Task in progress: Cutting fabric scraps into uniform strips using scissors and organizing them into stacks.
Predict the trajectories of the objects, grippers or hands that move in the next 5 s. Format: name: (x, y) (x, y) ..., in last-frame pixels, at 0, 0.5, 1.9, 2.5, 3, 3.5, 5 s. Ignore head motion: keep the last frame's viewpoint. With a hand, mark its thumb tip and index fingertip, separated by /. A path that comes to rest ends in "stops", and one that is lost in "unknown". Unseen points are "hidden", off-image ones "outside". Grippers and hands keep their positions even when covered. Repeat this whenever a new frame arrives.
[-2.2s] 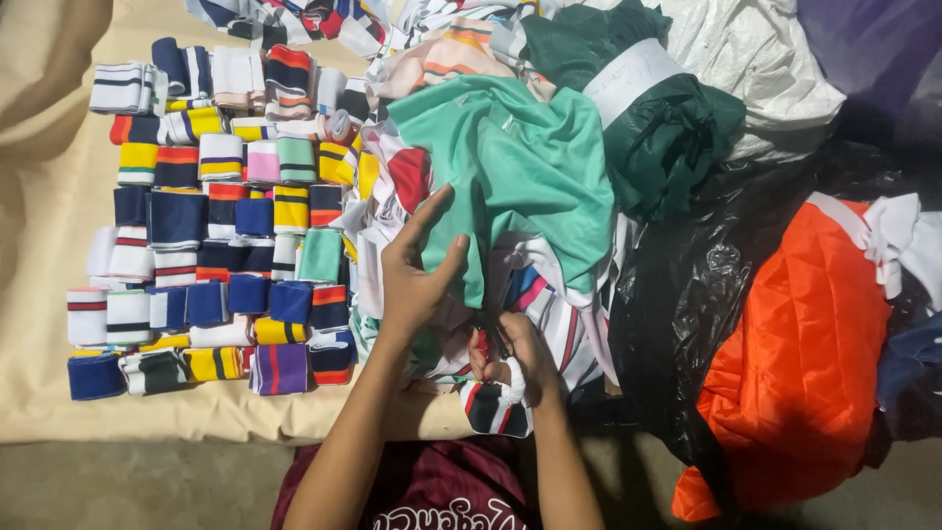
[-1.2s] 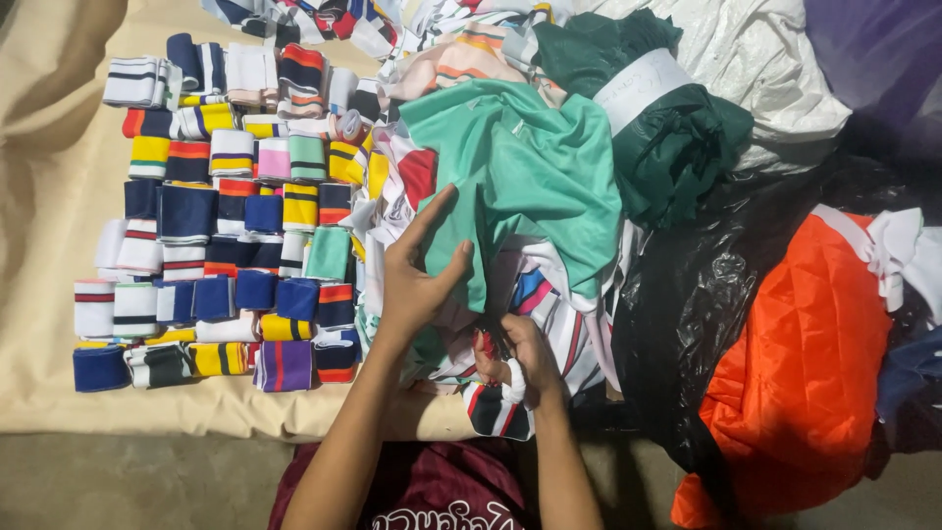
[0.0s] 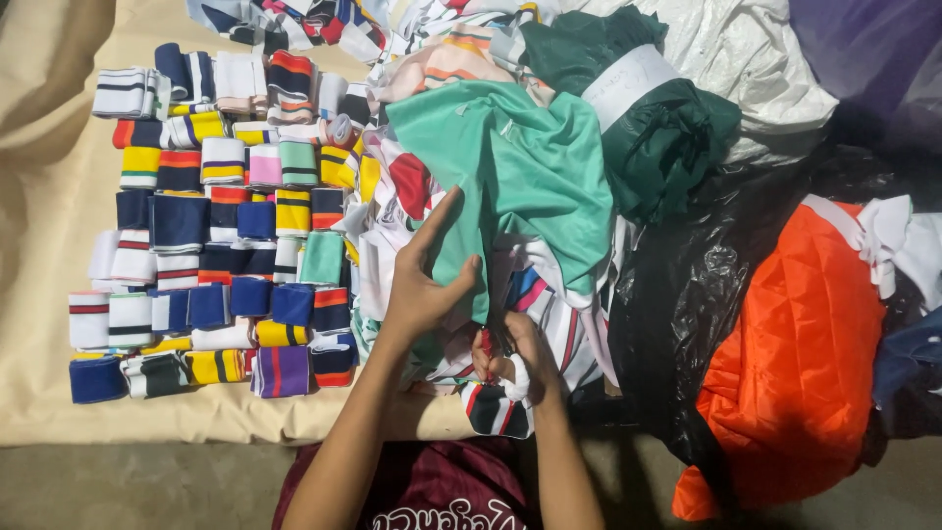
large dark scissors with wrapped handles: (492, 312) (492, 312) (501, 293) (504, 293) (507, 293) (506, 293) (482, 287)
left hand: (479, 261)/(454, 192) (479, 262)/(453, 192) (488, 262)/(467, 182) (487, 262)/(462, 182) (489, 266)/(465, 186) (488, 267)/(465, 187) (451, 216)/(422, 174)
right hand: (473, 376)/(477, 361) (471, 362)/(476, 354) (492, 366)/(479, 339) (468, 331)/(473, 347) (491, 341)/(486, 343) (481, 336)/(488, 345) (478, 370)/(470, 344)

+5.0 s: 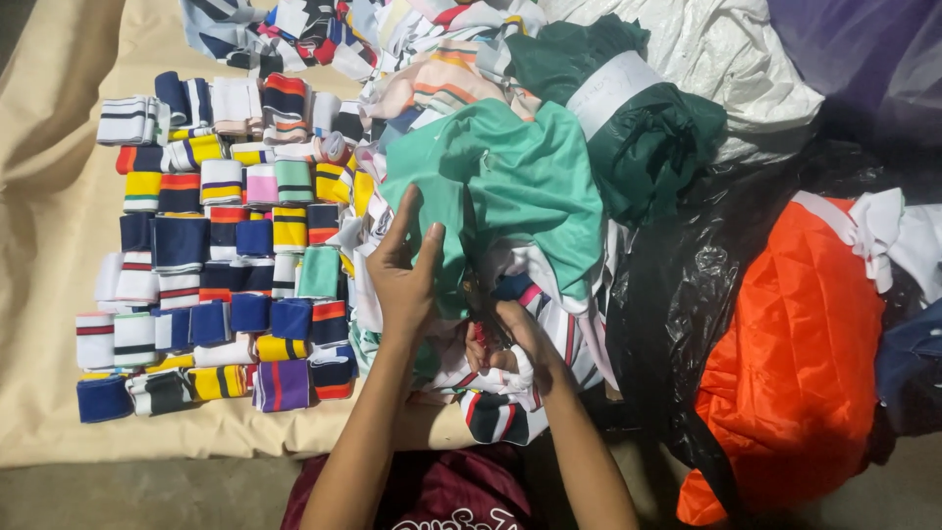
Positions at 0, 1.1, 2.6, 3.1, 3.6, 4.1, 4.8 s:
left hand: (439, 226)/(408, 187) (454, 239)/(415, 187) (462, 247)/(421, 191) (465, 248)/(422, 192) (470, 254)/(433, 194) (473, 253)/(436, 194) (450, 241)/(430, 195)
right hand: (471, 377)/(464, 352) (462, 371)/(468, 348) (465, 369)/(473, 347) (453, 365)/(469, 346) (468, 367)/(471, 349) stops

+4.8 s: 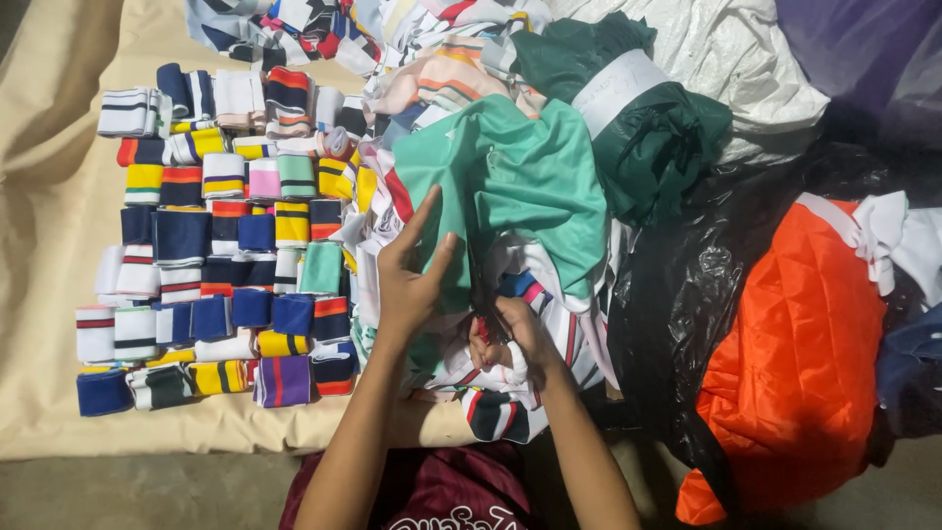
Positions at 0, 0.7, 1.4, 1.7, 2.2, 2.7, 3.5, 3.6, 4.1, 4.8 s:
left hand: (452, 237)/(432, 189) (427, 224)/(411, 197) (416, 229)/(381, 185) (425, 229)/(393, 184) (423, 228)/(389, 185) (423, 229)/(392, 187) (431, 234)/(401, 190) (430, 233)/(400, 189) (430, 235)/(402, 190) (435, 239)/(411, 193)
right hand: (470, 364)/(477, 347) (471, 372)/(474, 348) (476, 385)/(471, 355) (474, 384)/(471, 356) (476, 373)/(473, 353) (476, 372)/(473, 349) (471, 373)/(471, 346) (470, 372)/(473, 347) (480, 368)/(474, 346) (472, 363)/(477, 347)

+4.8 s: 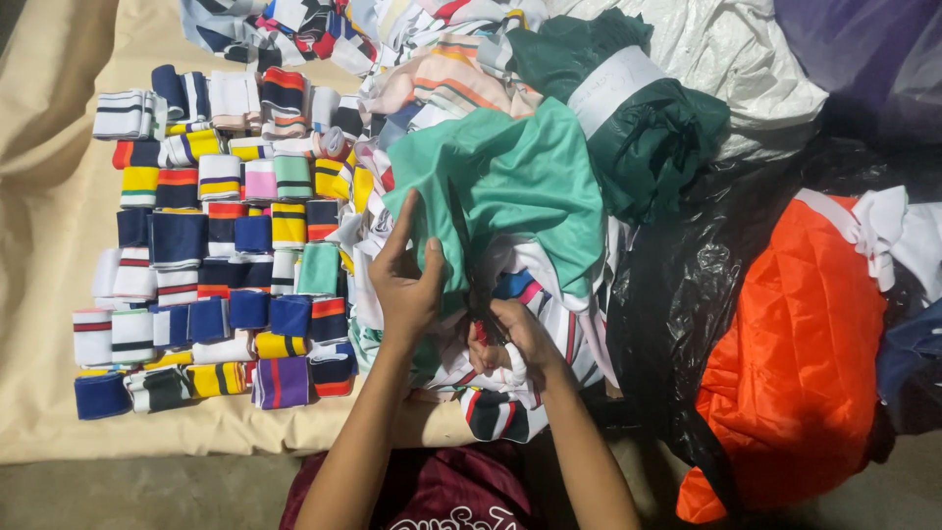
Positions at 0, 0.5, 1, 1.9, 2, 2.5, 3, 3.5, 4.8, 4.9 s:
left hand: (432, 240)/(407, 194) (437, 242)/(413, 196) (437, 242)/(412, 197) (441, 244)/(419, 196) (440, 244)/(420, 196) (446, 248)/(422, 195) (445, 250)/(421, 195) (449, 254)/(427, 195) (449, 255)/(427, 192) (441, 242)/(427, 193)
right hand: (470, 364)/(476, 348) (467, 369)/(475, 352) (461, 361)/(475, 347) (465, 359)/(475, 342) (464, 355)/(475, 342) (467, 354)/(477, 346) (459, 347)/(479, 344) (467, 358)/(478, 342) (464, 348)/(475, 338) (462, 348)/(475, 341)

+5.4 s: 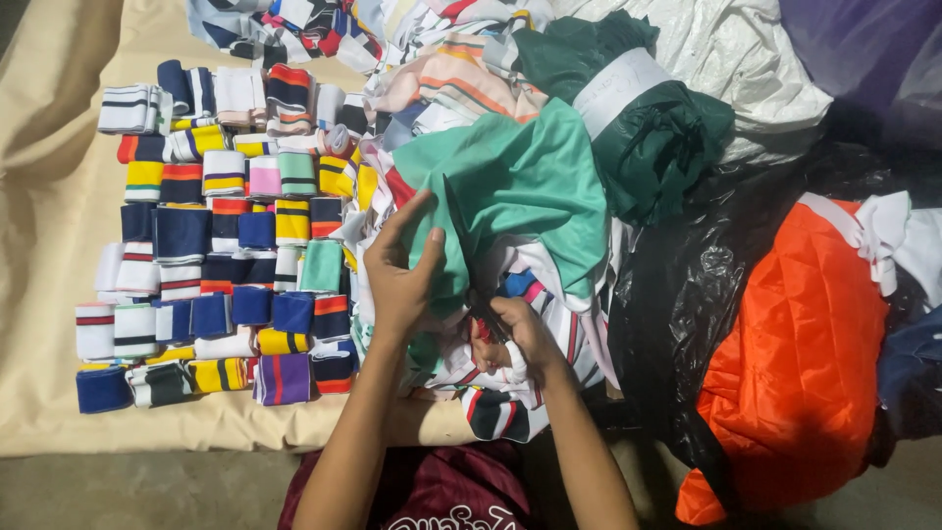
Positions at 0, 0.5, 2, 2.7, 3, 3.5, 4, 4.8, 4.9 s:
left hand: (443, 231)/(424, 195) (448, 238)/(415, 184) (451, 242)/(407, 178) (453, 241)/(400, 176) (464, 248)/(410, 179) (459, 251)/(418, 181) (464, 257)/(417, 178) stops
right hand: (463, 364)/(477, 346) (464, 366)/(475, 343) (467, 357)/(479, 345) (463, 346)/(481, 341) (472, 354)/(477, 343) (470, 350)/(480, 348) (467, 348)/(473, 345) (482, 340)/(501, 314) (459, 349)/(475, 342)

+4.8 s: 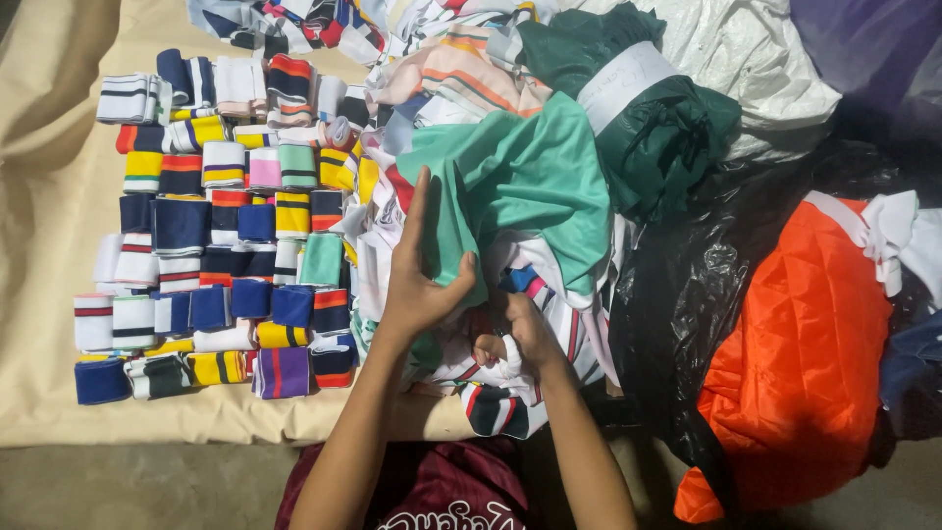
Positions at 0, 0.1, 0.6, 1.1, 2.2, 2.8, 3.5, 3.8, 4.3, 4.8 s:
left hand: (468, 255)/(417, 172) (467, 253)/(416, 173) (448, 228)/(420, 178) (460, 236)/(420, 177) (465, 245)/(428, 179) (470, 250)/(436, 177) (462, 244)/(430, 173) (429, 219)/(417, 190) (448, 231)/(421, 179) (456, 235)/(425, 178)
right hand: (483, 336)/(502, 310) (460, 345)/(476, 338) (471, 363)/(476, 344) (465, 358)/(477, 342) (465, 350)/(475, 344) (471, 348)/(474, 334) (458, 348)/(473, 326) (465, 358)/(476, 343) (484, 369)/(477, 342) (488, 363)/(475, 342)

